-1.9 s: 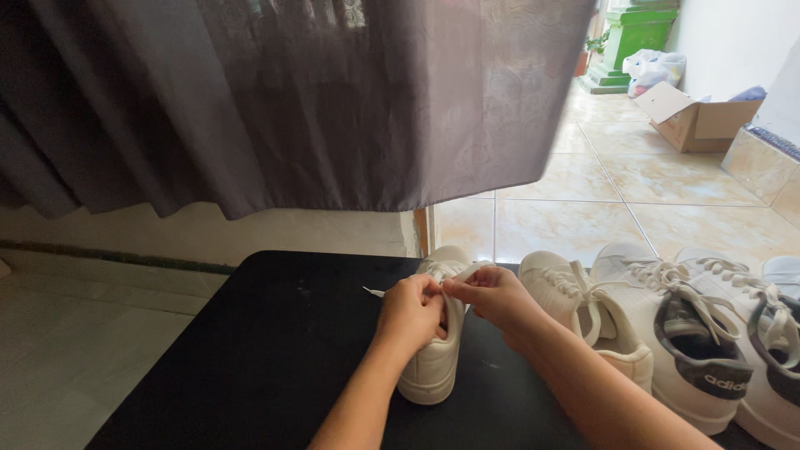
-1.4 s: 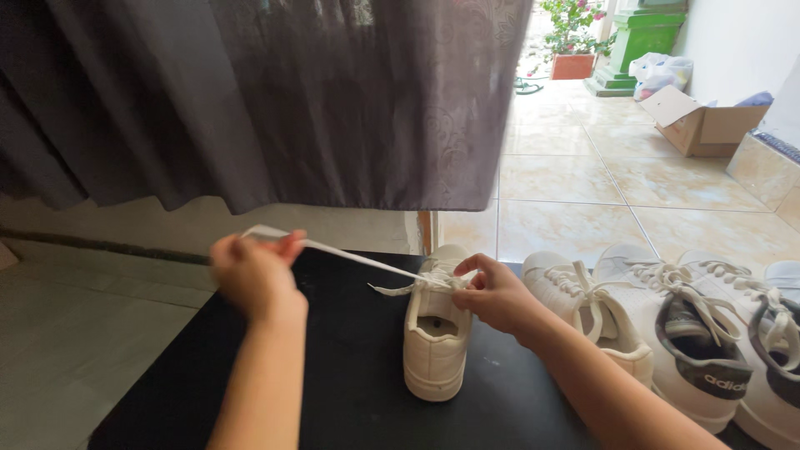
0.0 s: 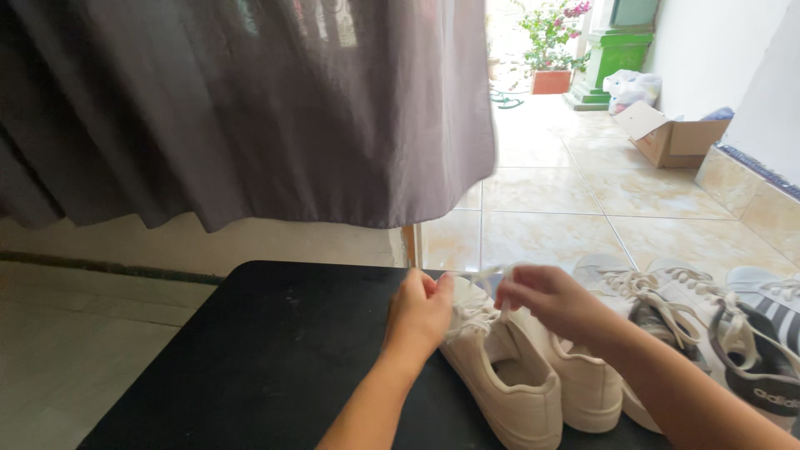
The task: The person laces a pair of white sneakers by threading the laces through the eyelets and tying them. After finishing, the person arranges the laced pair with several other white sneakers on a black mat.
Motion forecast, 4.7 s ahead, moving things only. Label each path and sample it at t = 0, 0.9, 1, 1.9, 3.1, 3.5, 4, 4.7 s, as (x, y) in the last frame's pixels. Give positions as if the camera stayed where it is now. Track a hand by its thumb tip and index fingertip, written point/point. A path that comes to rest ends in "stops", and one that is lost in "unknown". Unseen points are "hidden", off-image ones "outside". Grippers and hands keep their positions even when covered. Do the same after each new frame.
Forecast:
plain white sneaker: (495, 356) (470, 373) (473, 373) (466, 369) (468, 370) (471, 370) (469, 369) (476, 375)
left hand: (454, 278)/(448, 297) (485, 321)/(493, 319) (484, 329)/(497, 339) (464, 302)/(454, 294) (443, 320)/(426, 352) (437, 294)/(436, 321) (414, 271)/(424, 300) (487, 312)/(466, 314)
right hand: (498, 290)/(498, 307) (478, 263)/(470, 277) (473, 264)/(465, 277) (466, 307)/(459, 312) (496, 324)/(483, 313) (500, 325)/(499, 321) (516, 333)/(517, 338) (480, 279)/(488, 286)

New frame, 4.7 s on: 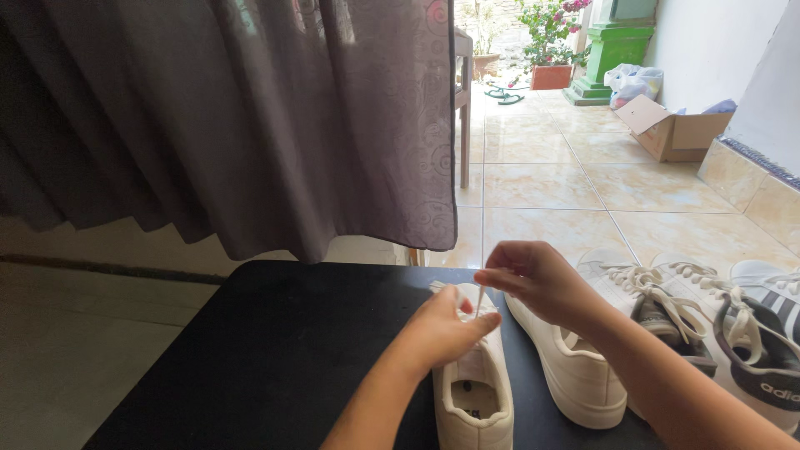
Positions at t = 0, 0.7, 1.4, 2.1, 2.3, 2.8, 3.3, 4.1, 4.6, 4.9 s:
plain white sneaker: (474, 371) (479, 367) (481, 364) (479, 362) (481, 362) (479, 364) (477, 364) (455, 359) stops
left hand: (485, 309)/(464, 312) (478, 296)/(488, 323) (479, 304)/(461, 297) (453, 271)/(447, 304) (465, 277)/(454, 298) (473, 291)/(483, 330) (476, 322)/(477, 321) (454, 297)/(458, 293) (463, 302)/(461, 298) (451, 326)/(461, 332)
right hand: (477, 277)/(486, 284) (487, 309)/(500, 310) (485, 309)/(477, 305) (522, 301)/(523, 299) (515, 284)/(513, 279) (473, 312)/(475, 325) (547, 325)/(540, 334) (465, 299)/(458, 297) (465, 298)/(466, 296) (476, 300)/(470, 300)

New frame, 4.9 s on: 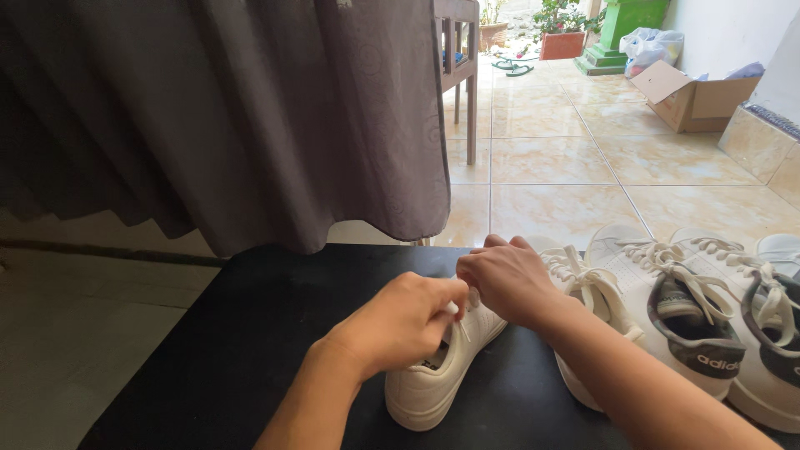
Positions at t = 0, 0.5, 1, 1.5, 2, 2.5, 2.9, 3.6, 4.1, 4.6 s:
plain white sneaker: (450, 350) (458, 340) (478, 317) (474, 306) (477, 306) (491, 287) (530, 262) (544, 254) (493, 258) (493, 258)
plain white sneaker: (582, 315) (582, 315) (545, 321) (563, 322) (568, 318) (595, 288) (615, 259) (613, 264) (538, 279) (538, 279)
white sneaker with black heel: (669, 309) (669, 309) (669, 309) (669, 309) (669, 309) (719, 280) (726, 233) (708, 280) (603, 302) (603, 302)
white sneaker with black heel: (751, 316) (751, 316) (751, 316) (751, 316) (751, 316) outside (793, 231) (790, 283) (678, 313) (678, 313)
white sneaker with black stripes: (781, 259) (781, 259) (781, 259) (781, 259) (781, 259) (781, 259) (781, 259) (781, 259) outside outside
left hand: (447, 313)/(457, 319) (408, 422)/(434, 348) (498, 383)/(486, 340) (563, 341)/(548, 328) (562, 306)/(549, 315) (619, 315)/(574, 342) (634, 300)/(614, 302) (661, 279)/(632, 270) outside outside
right hand: (476, 283)/(470, 283) (567, 314)/(573, 288) (528, 354)/(557, 336) (549, 350)/(556, 338) (565, 334)/(560, 299) (725, 321)/(763, 289) (766, 282)/(778, 256) outside outside outside

